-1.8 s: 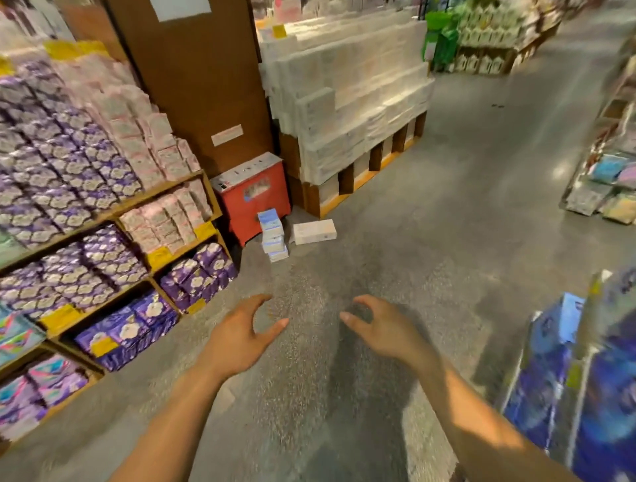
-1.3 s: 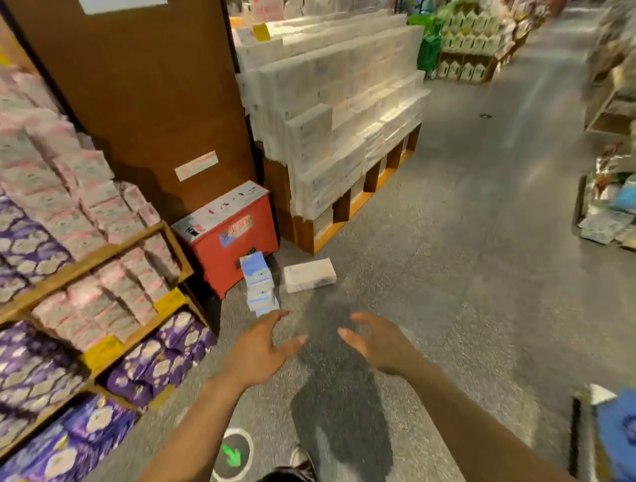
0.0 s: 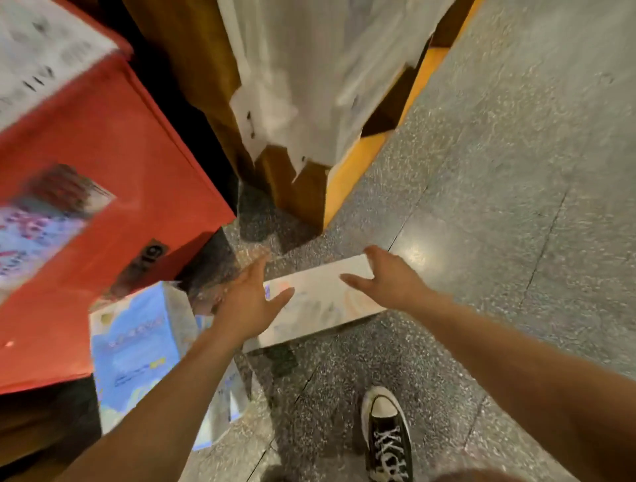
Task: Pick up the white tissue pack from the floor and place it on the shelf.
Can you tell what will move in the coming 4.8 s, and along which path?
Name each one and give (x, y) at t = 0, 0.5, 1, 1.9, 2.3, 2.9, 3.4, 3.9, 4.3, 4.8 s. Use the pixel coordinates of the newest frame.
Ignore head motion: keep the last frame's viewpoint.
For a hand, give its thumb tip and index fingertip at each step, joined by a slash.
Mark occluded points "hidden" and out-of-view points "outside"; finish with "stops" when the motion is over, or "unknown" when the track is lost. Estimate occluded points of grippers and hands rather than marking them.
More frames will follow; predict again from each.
white toilet paper pack: (316, 301) (316, 300) (335, 280) hidden hidden hidden hidden hidden hidden hidden
left hand: (292, 287)/(265, 254) (279, 297)/(269, 300) (289, 286)/(273, 285) unknown
right hand: (342, 275)/(365, 252) (342, 286)/(370, 284) (387, 247)/(408, 241) unknown

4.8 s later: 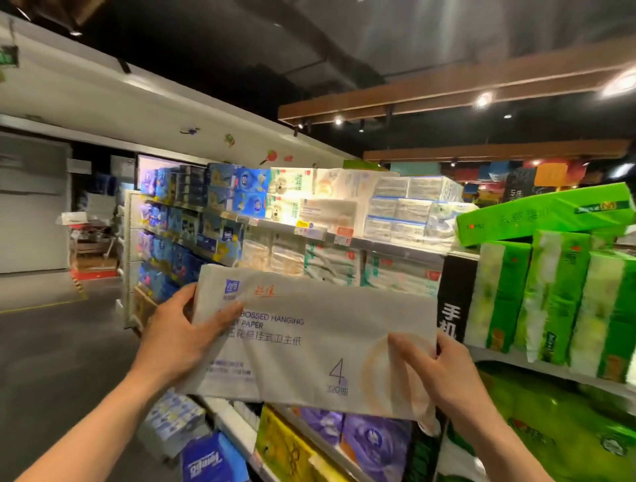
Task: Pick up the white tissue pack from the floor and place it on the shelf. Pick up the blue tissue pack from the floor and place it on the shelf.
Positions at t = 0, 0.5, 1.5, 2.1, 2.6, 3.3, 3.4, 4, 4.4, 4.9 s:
white toilet paper pack: (313, 340) (309, 224) (326, 182) (332, 185) (307, 185) hidden hidden hidden hidden hidden
left hand: (242, 306)/(228, 294) (278, 219)/(267, 210) (309, 178)/(308, 174) (312, 181)/(311, 176) (287, 191)/(293, 189) (294, 237)/(308, 230) (290, 244)/(303, 236) (251, 290)/(277, 287) (198, 317)/(232, 323) (128, 371)/(170, 410)
right hand: (389, 337)/(395, 333) (344, 223)/(350, 221) (347, 179)/(351, 180) (351, 182)/(353, 187) (320, 193)/(336, 189) (284, 253)/(303, 257) (278, 262)/(298, 268) (231, 313)/(255, 328) (141, 356)/(136, 393) outside

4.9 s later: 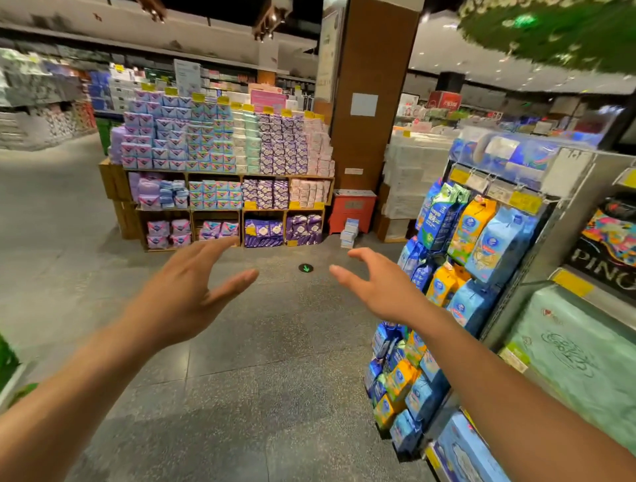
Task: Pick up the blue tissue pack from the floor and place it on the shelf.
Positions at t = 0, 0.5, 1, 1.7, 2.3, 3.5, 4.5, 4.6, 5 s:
blue koala tissue pack: (351, 225) (351, 225) (351, 225) (351, 225) (351, 225) (351, 224) (362, 164) (362, 157) (348, 143)
left hand: (253, 276)/(236, 236) (307, 197)/(296, 185) (296, 162)/(294, 157) (336, 152)/(335, 152) (341, 150)/(340, 152) (351, 220)/(348, 219) (361, 159)/(358, 160) (360, 152)/(357, 152) (347, 140)/(341, 139)
right hand: (331, 266)/(348, 249) (345, 203)/(358, 199) (322, 170)/(336, 170) (353, 155)/(362, 157) (352, 156)/(357, 158) (354, 219)/(358, 223) (365, 162)/(365, 164) (363, 156)/(364, 157) (349, 143)/(349, 144)

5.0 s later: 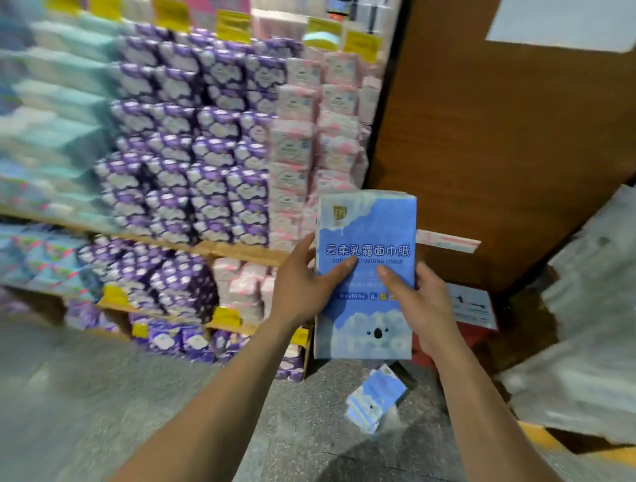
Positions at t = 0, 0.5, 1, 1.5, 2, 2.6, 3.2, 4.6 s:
blue koala tissue pack: (365, 275) outside hidden hidden hidden hidden hidden hidden
left hand: (354, 256)/(336, 230) outside unknown
right hand: (378, 269)/(382, 260) outside unknown

